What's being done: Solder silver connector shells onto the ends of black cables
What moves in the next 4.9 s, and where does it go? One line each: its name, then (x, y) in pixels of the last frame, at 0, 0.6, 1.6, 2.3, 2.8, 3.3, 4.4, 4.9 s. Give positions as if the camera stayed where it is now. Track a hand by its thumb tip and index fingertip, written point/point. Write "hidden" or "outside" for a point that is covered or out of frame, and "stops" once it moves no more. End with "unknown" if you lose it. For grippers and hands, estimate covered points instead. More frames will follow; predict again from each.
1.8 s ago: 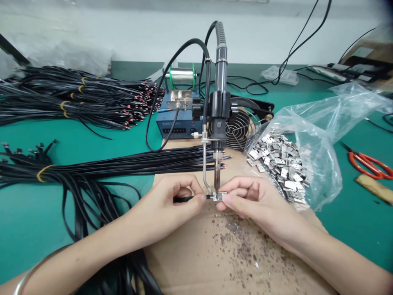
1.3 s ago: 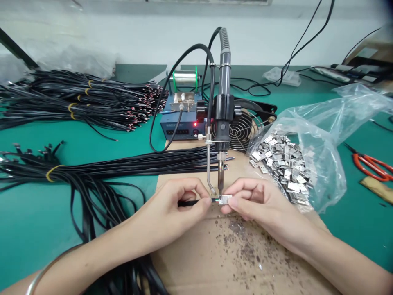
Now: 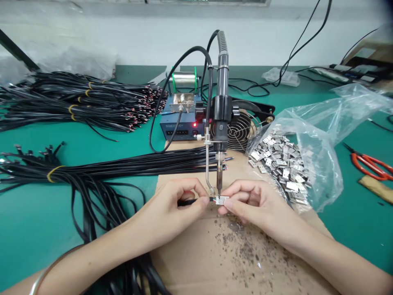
right hand: (216, 205)/(221, 201) (219, 196)/(220, 196) (220, 198)/(220, 198) (218, 201)/(221, 198) (221, 201)/(222, 201) (218, 205)/(220, 200) (219, 203)/(219, 203) (268, 180)/(258, 177)

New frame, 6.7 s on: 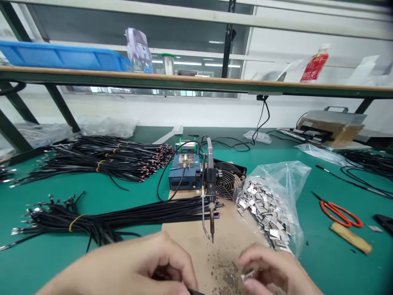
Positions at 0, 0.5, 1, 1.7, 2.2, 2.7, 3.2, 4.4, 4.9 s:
black flat cable: (192, 291) (181, 285) (174, 281) outside (158, 290) outside outside outside outside
silver connector shell: (247, 277) outside outside outside outside outside hidden outside outside

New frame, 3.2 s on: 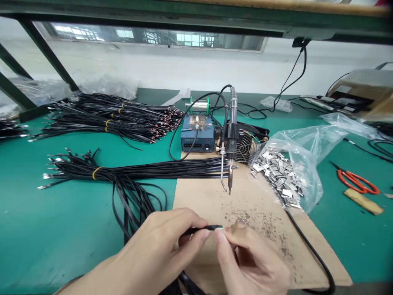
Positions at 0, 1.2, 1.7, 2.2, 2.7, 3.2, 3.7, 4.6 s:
black flat cable: (193, 231) (209, 231) (210, 233) (208, 240) (206, 238) (207, 231) (189, 237) (193, 223)
silver connector shell: hidden (222, 249) (219, 249) (246, 239) (217, 253) (214, 248) (217, 254) (239, 240)
left hand: (201, 229)/(205, 234) (202, 232)/(208, 244) (206, 232)/(205, 252) (195, 239)/(195, 259) (196, 238)/(191, 265) (202, 231)/(196, 260) (201, 236)/(198, 253) (210, 220)/(200, 236)
right hand: (225, 231)/(225, 250) (218, 235)/(215, 233) (213, 231)/(215, 236) (241, 219)/(244, 245) (207, 238)/(214, 241) (213, 226)/(213, 245) (212, 240)/(211, 237) (232, 228)/(236, 236)

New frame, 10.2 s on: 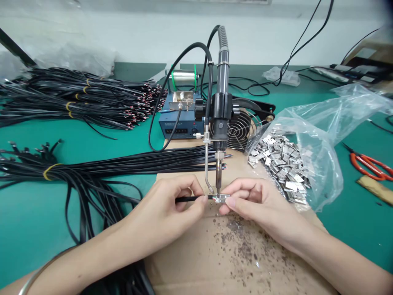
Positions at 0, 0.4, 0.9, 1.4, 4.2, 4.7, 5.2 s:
black flat cable: hidden hidden hidden hidden hidden (160, 240) (187, 253)

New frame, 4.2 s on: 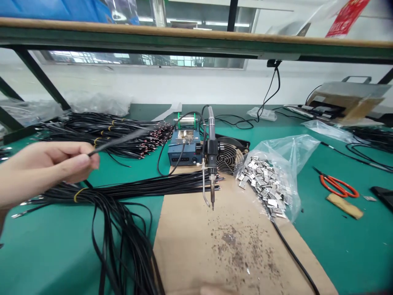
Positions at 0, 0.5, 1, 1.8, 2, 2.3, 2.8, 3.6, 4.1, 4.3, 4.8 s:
black flat cable: hidden (178, 230) (193, 254) (181, 258) (181, 258) (182, 264) (176, 261) (198, 260) (197, 263) (175, 258) (177, 258)
silver connector shell: hidden hidden outside (215, 271) (210, 267) (212, 282) (211, 277) (210, 270) (211, 273) (229, 247) (206, 266)

